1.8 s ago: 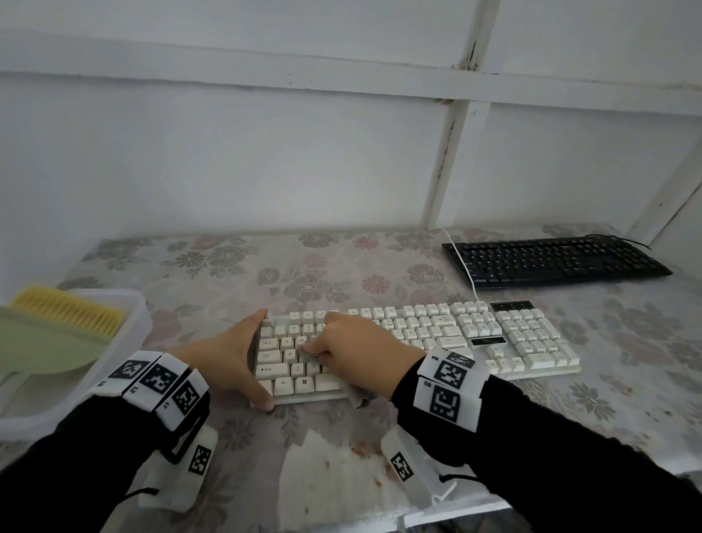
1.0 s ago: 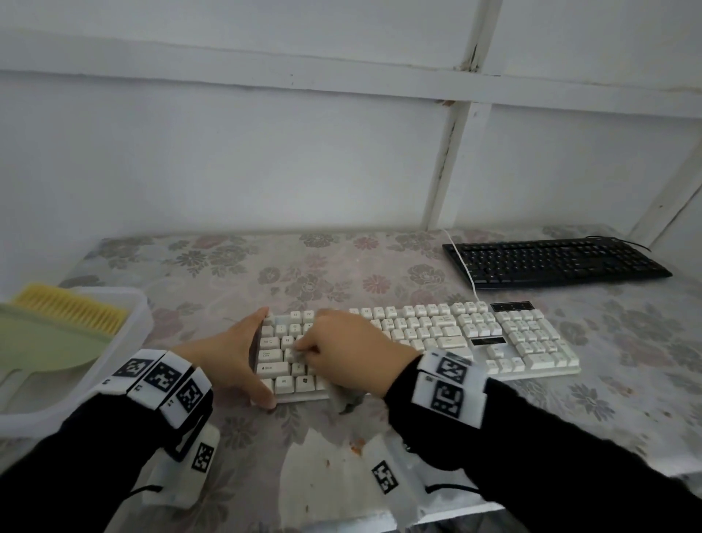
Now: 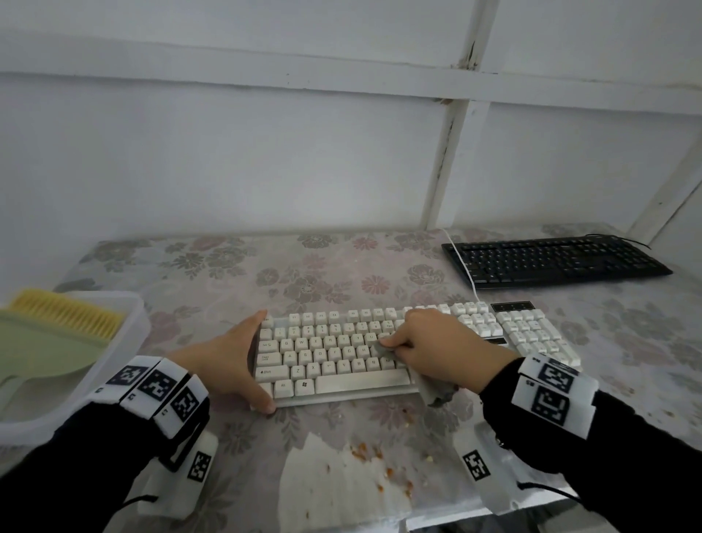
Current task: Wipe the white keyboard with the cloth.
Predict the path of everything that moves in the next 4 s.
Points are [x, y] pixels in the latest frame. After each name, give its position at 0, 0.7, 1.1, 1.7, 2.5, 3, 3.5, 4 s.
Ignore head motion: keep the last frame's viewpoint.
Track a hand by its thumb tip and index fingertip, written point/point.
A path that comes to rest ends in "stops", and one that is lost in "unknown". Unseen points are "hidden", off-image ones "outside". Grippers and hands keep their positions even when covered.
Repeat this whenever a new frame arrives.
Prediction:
grey cloth: [432, 389] [336, 400] [442, 390] [473, 394] [444, 395] [498, 392] [454, 391] [528, 384]
right hand: [382, 344]/[375, 351] [292, 348]/[295, 354] [388, 341]/[384, 344] [421, 338]/[407, 338] [390, 345]/[380, 345] [443, 339]/[429, 334] [396, 342]/[385, 335] [473, 331]/[458, 329]

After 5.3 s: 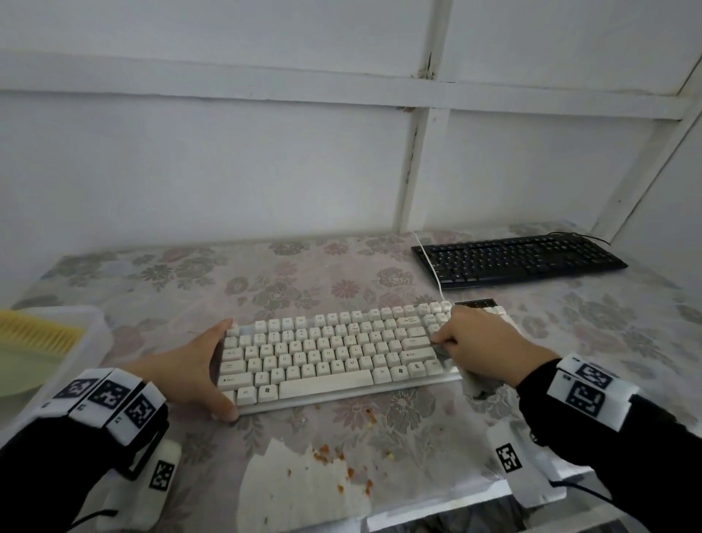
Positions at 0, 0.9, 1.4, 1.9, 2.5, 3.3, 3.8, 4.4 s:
grey cloth: [476, 385] [480, 389] [515, 372] [540, 370] [550, 365] [551, 365] [539, 366] [493, 362]
right hand: [441, 341]/[430, 352] [442, 336]/[430, 345] [476, 320]/[461, 322] [506, 324]/[487, 320] [516, 326]/[501, 321] [512, 329]/[498, 324] [504, 326]/[488, 319] [440, 314]/[435, 306]

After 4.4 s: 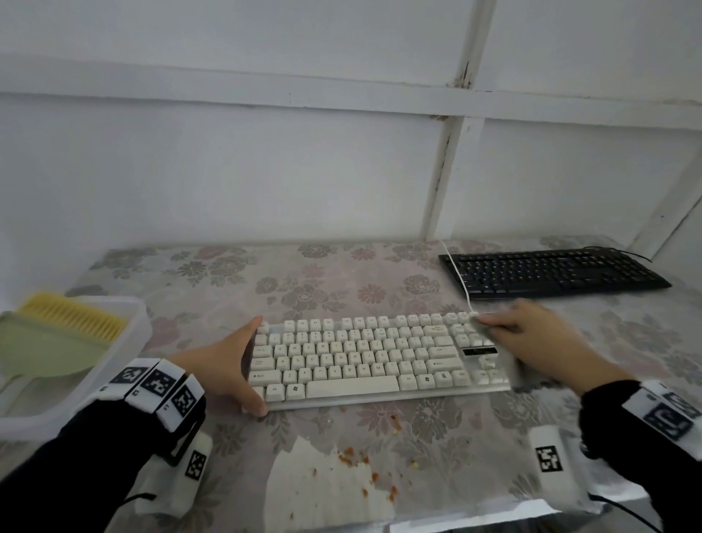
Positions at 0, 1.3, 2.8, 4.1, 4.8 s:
grey cloth: [524, 377] [423, 403] [305, 416] [449, 415] [454, 411]
right hand: [470, 324]/[464, 316] [364, 361]/[354, 360] [259, 372]/[242, 373] [391, 361]/[382, 365] [396, 360]/[379, 352]

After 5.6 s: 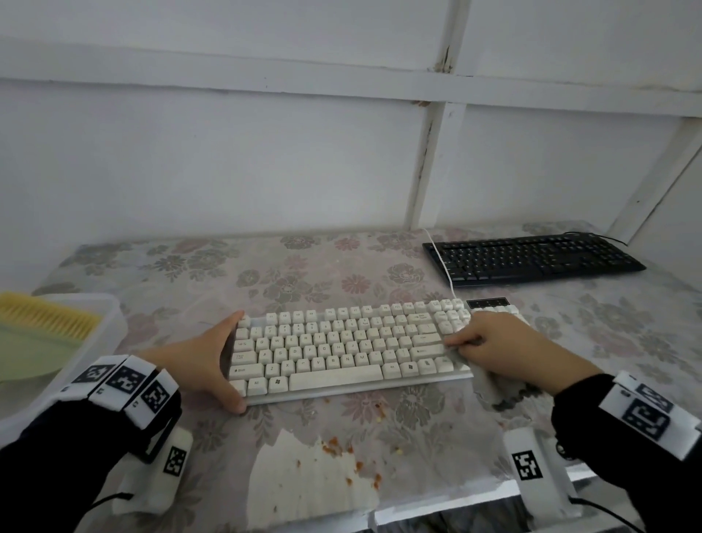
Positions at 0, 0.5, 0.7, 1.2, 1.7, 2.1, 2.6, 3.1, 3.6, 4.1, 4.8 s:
grey cloth: [502, 391] [449, 401] [483, 398] [509, 395] [529, 397] [522, 382] [544, 383] [564, 383] [520, 388] [566, 375] [535, 367]
right hand: [451, 339]/[433, 333] [400, 347]/[384, 342] [433, 340]/[418, 339] [463, 342]/[442, 346] [485, 344]/[464, 339] [484, 332]/[464, 333] [504, 331]/[484, 328] [533, 337]/[511, 334] [496, 338]/[479, 347] [516, 333]/[507, 334] [502, 339]/[499, 343]

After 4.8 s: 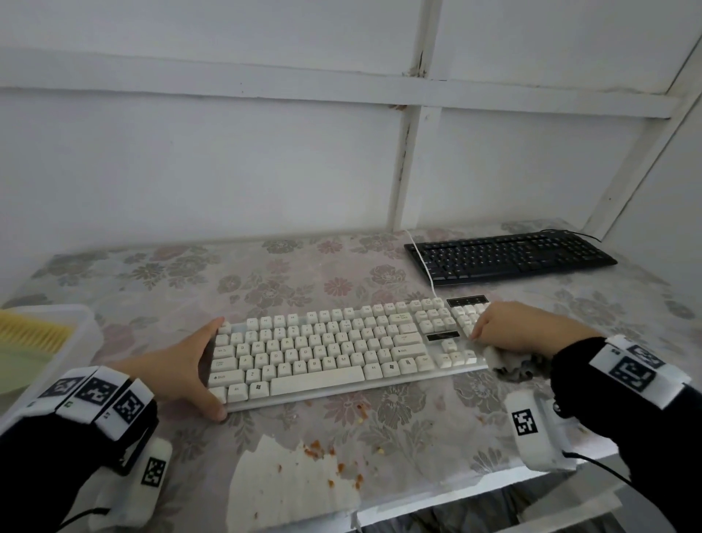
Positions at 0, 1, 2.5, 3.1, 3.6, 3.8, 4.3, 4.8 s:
grey cloth: [512, 363] [546, 379] [310, 421] [344, 397] [361, 415] [420, 408] [404, 406] [467, 404]
right hand: [480, 336]/[477, 340] [496, 338]/[480, 333] [246, 382]/[244, 379] [270, 363]/[256, 362] [290, 378]/[287, 383] [354, 371]/[339, 372] [341, 368]/[328, 370] [398, 367]/[376, 359]

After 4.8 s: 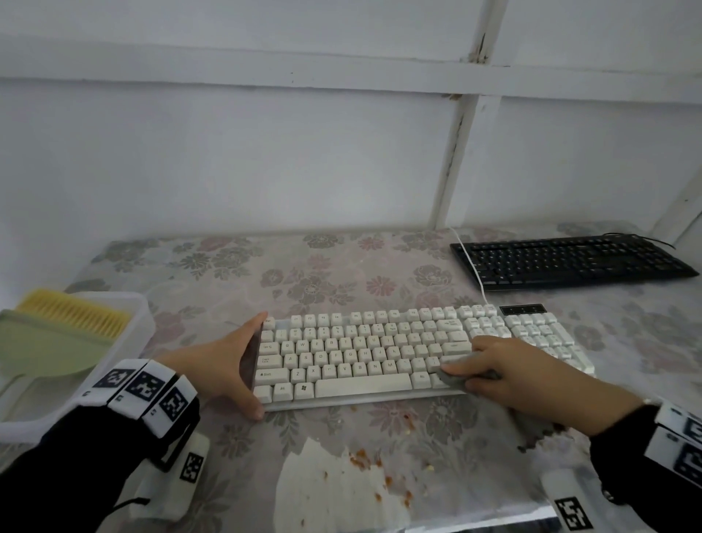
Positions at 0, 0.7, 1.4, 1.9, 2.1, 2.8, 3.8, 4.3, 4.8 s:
grey cloth: [530, 426] [488, 430] [586, 416] [609, 426] [618, 430] [620, 435] [681, 428] [623, 428] [648, 407]
right hand: [450, 379]/[426, 368] [421, 380]/[397, 366] [511, 371]/[491, 357] unknown

